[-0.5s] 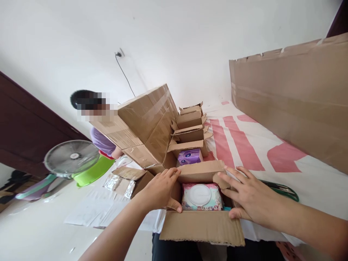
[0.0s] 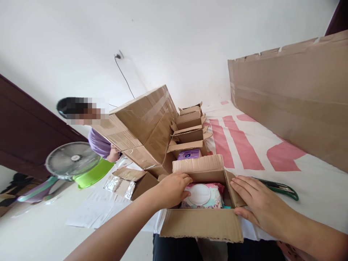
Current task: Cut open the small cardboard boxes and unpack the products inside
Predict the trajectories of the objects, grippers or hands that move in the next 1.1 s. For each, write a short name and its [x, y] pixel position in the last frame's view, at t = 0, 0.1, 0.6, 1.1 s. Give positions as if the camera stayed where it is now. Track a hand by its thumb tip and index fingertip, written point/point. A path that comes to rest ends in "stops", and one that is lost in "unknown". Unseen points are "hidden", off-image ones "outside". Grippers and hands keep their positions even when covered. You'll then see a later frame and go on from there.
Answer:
pink wet wipes pack with white lid: [201, 196] [201, 195] [202, 195] [196, 190]
left hand: [189, 194]/[193, 186] [190, 192]/[194, 187] [190, 188]/[192, 191] [181, 177]/[185, 183]
right hand: [234, 205]/[229, 184] [234, 204]/[229, 184] [234, 204]/[230, 184] [227, 200]/[223, 181]

